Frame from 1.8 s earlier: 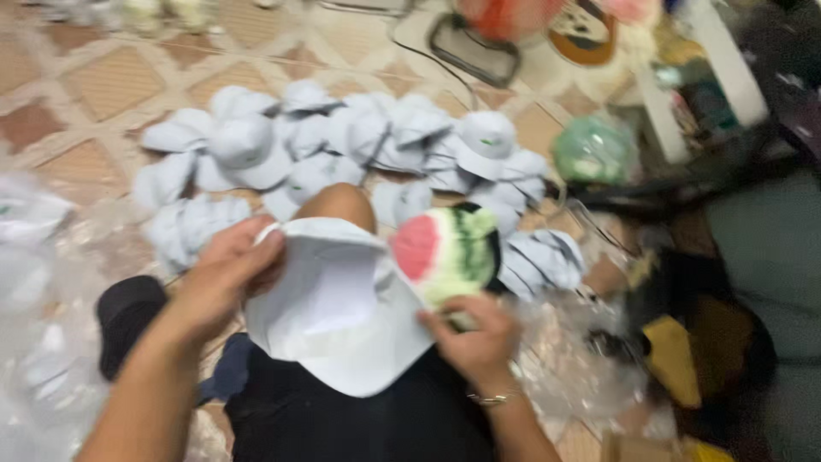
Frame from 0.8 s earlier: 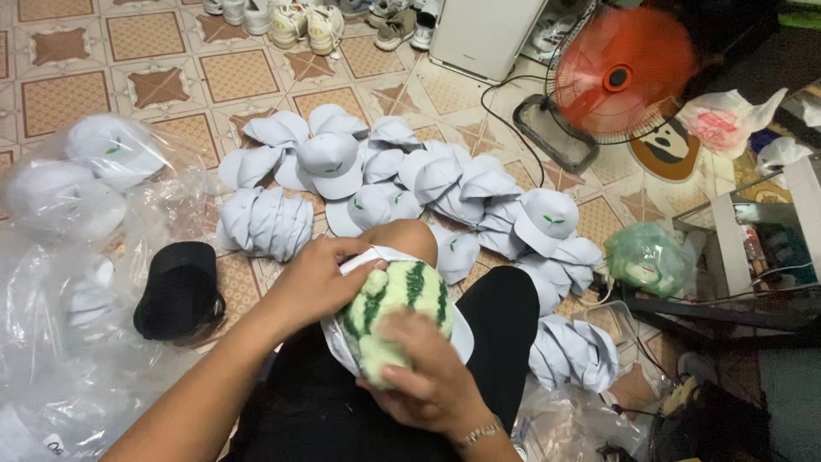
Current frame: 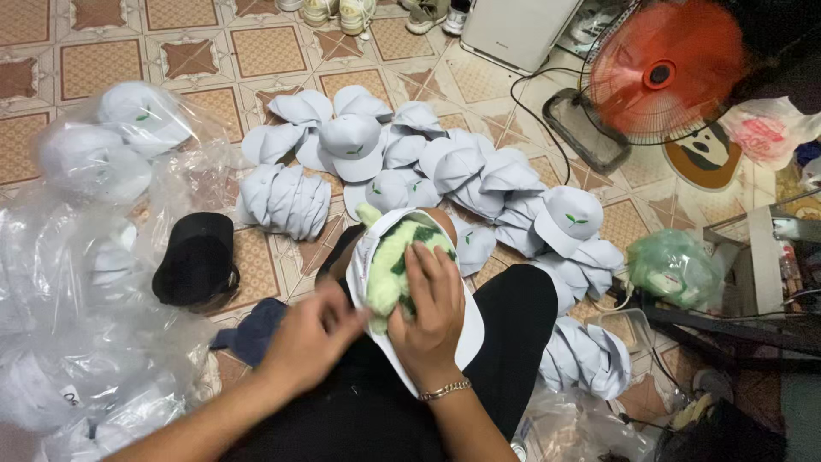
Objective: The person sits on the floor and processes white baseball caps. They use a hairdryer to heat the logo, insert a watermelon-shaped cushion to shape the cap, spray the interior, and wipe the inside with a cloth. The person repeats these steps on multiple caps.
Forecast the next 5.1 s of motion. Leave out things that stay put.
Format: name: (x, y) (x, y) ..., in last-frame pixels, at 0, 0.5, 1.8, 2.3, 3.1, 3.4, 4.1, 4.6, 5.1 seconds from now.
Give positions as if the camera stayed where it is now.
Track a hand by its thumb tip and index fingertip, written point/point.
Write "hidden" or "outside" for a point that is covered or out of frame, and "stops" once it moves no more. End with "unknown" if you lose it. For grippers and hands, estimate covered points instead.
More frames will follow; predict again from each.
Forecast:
white baseball cap with sprout logo: (413, 298) (398, 288) (406, 325) (436, 218) (434, 226) (455, 234) (376, 377) (391, 359) (392, 357)
watermelon plush cushion: (405, 261) (417, 263) (441, 308) (460, 205) (451, 217) (478, 222) hidden hidden hidden
brown and green patterned cloths: hidden hidden hidden (458, 367) (443, 334) (540, 305) (438, 378) (443, 369) (443, 366)
left hand: (369, 316)/(343, 325) (423, 388)/(413, 334) (383, 307)/(385, 296) (417, 199)/(416, 190) (430, 224)/(424, 204) (441, 224)/(438, 206) (383, 346)/(394, 320) (381, 343)/(404, 312) (384, 341)/(395, 316)
right hand: (392, 297)/(395, 257) (410, 292)/(400, 260) (412, 320)/(434, 283) (465, 343)/(484, 348) (476, 322)/(467, 328) (591, 328)/(581, 312) (397, 389)/(415, 333) (391, 359)/(401, 317) (460, 358)/(485, 340)

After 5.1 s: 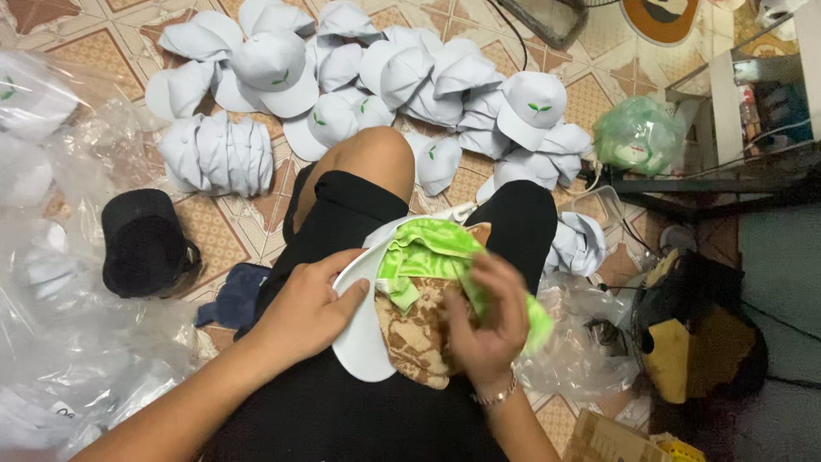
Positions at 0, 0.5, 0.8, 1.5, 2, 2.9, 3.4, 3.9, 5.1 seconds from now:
white baseball cap with sprout logo: (378, 298) (384, 294) (384, 297) (391, 293) (389, 276) (363, 304) (373, 302) (368, 306) (437, 296)
watermelon plush cushion: hidden (446, 251) (446, 251) (447, 254) (439, 256) (435, 282) (441, 280) (438, 290) hidden
brown and green patterned cloths: (434, 295) (423, 303) (421, 308) (445, 329) (406, 290) (398, 308) (397, 278) (399, 306) hidden
left hand: (367, 285)/(372, 255) (369, 280)/(381, 254) (374, 289)/(383, 259) (373, 294)/(381, 256) (381, 324)/(377, 327) (353, 319)/(361, 325) (358, 364)/(364, 363) (352, 317)/(355, 336) (416, 381)/(424, 342)
right hand: (450, 283)/(472, 260) (399, 297)/(394, 271) (412, 299)/(420, 258) (376, 282)/(384, 266) (398, 348)/(388, 312) (421, 366)/(419, 328) (380, 327)/(375, 323) (428, 359)/(428, 325) (430, 347)/(445, 309)

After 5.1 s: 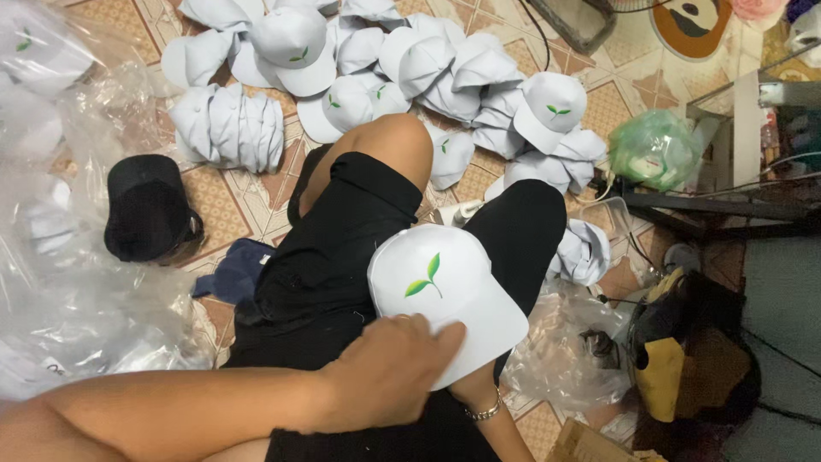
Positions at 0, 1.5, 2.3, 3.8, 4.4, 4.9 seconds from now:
white baseball cap with sprout logo: (443, 298) (480, 254) (446, 59) (480, 74) stops
white handheld steamer (hairdryer-like): (459, 213) hidden (476, 232) (572, 128) (563, 130) (541, 131)
left hand: (417, 381)/(430, 344) (405, 323)/(385, 235) (425, 82)/(440, 67) (455, 113)/(469, 96) (460, 131)/(471, 120) (458, 129)/(467, 120)
right hand: (431, 349)/(450, 312) (487, 263)/(559, 230) (438, 236)/(447, 227) (533, 155)/(548, 151) (514, 162)/(523, 160) (505, 163)/(511, 168)

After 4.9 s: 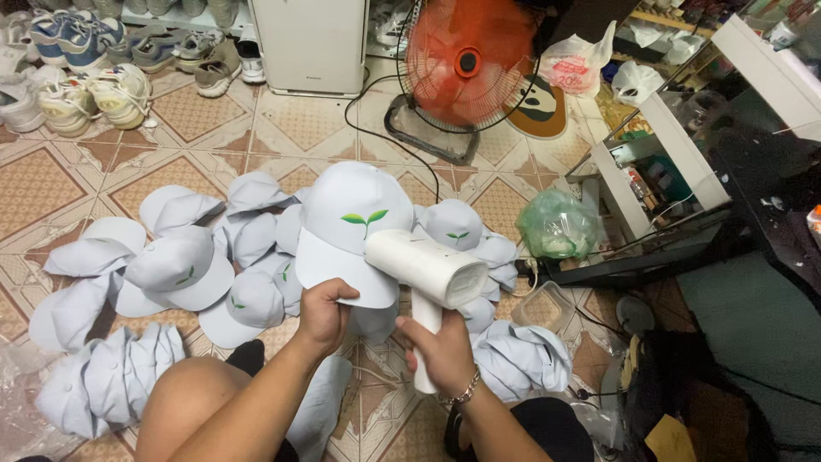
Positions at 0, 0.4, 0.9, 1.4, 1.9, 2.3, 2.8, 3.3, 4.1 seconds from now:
white baseball cap with sprout logo: (351, 231) (349, 230) (350, 234) (344, 236) (349, 241) (356, 249) (352, 255) (355, 261) (357, 260)
white handheld steamer (hairdryer-like): (426, 273) (430, 272) (437, 266) (446, 259) (455, 256) (465, 255) (454, 265) (460, 263) (476, 256)
left hand: (351, 288)/(356, 275) (346, 285)/(354, 273) (342, 287)/(353, 271) (332, 289)/(347, 264) (337, 293)/(345, 275) (339, 302)/(348, 280) (335, 306)/(345, 287) (336, 310)/(346, 294) (322, 319)/(337, 298)
right hand: (404, 318)/(414, 315) (408, 317)/(414, 314) (414, 307)/(422, 307) (420, 303)/(429, 300) (427, 299)/(434, 294) (439, 295)/(446, 292) (440, 307)/(445, 296) (455, 313)/(459, 288) (467, 307)/(463, 294)

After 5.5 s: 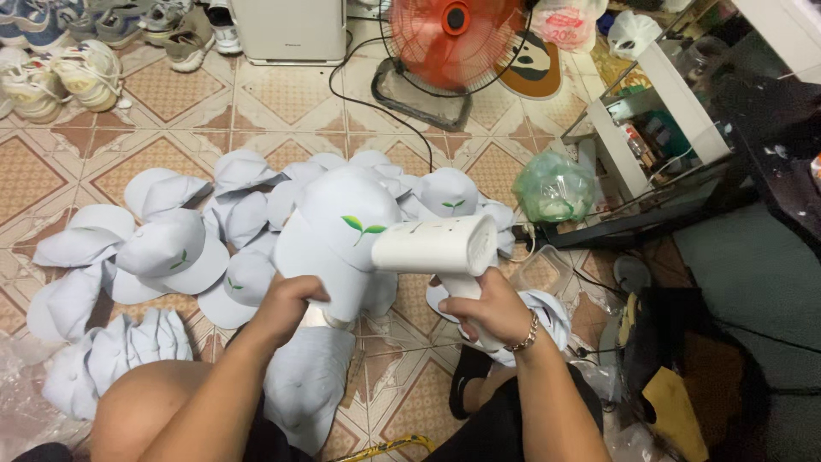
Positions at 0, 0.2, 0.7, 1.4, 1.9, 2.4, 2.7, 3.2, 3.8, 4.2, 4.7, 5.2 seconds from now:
white baseball cap with sprout logo: (336, 239) (339, 237) (354, 242) (358, 236) (355, 235) (347, 232) (348, 238) (343, 245) (344, 252) (349, 252) (344, 242) (340, 246)
watermelon plush cushion: hidden (301, 201) (322, 201) (323, 206) (320, 203) (318, 201) (317, 203) (319, 208) (317, 215) (325, 212) (317, 215) (316, 220)
white handheld steamer (hairdryer-like): (440, 250) (451, 236) (446, 228) (446, 223) (446, 222) (437, 235) (446, 225) (429, 262) (430, 258) (448, 236) (428, 241) (413, 245)
left hand: (320, 286)/(329, 280) (326, 289)/(327, 278) (334, 300)/(338, 291) (336, 304)/(344, 279) (332, 304)/(338, 289) (328, 306)/(331, 296) (327, 304)/(330, 299) (324, 305)/(326, 305) (325, 305)/(325, 299) (325, 307)/(326, 299) (331, 310)/(334, 304) (330, 312)/(338, 290)
right hand: (445, 305)/(441, 279) (445, 287)/(443, 262) (432, 279)/(431, 264) (434, 274)/(429, 261) (440, 277)/(435, 264) (440, 286)/(435, 271) (445, 279)/(441, 265) (450, 304)/(447, 282) (451, 299)/(450, 280) (458, 290)/(448, 271) (429, 295)/(426, 276) (422, 297)/(417, 278)

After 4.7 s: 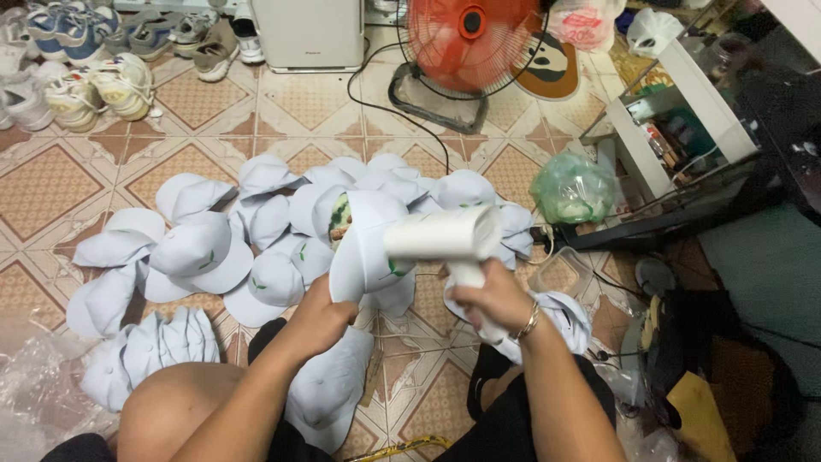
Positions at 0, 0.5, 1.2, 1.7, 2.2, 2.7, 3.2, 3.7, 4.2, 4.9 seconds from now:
white baseball cap with sprout logo: (366, 241) (362, 245) (361, 229) (353, 234) (324, 260) (343, 249) (333, 247) (348, 232) (347, 241) (343, 239)
white handheld steamer (hairdryer-like): (448, 241) (433, 246) (505, 207) (498, 232) (460, 239) (450, 243) (459, 235) (423, 253) (452, 235) (438, 246)
left hand: (352, 307)/(354, 302) (351, 309)/(358, 288) (340, 291)/(341, 279) (342, 286)/(342, 267) (329, 279)/(330, 271) (337, 271)/(347, 253) (330, 277)/(337, 265) (342, 277)/(352, 257) (337, 291)/(344, 269) (333, 291)/(342, 267)
right hand: (448, 295)/(445, 277) (441, 296)/(436, 278) (488, 259)/(476, 246) (498, 299)/(480, 283) (442, 284)/(452, 273) (442, 278)/(451, 264) (451, 280)/(450, 260) (420, 291)/(428, 275) (443, 270)/(449, 260) (439, 285)/(448, 275)

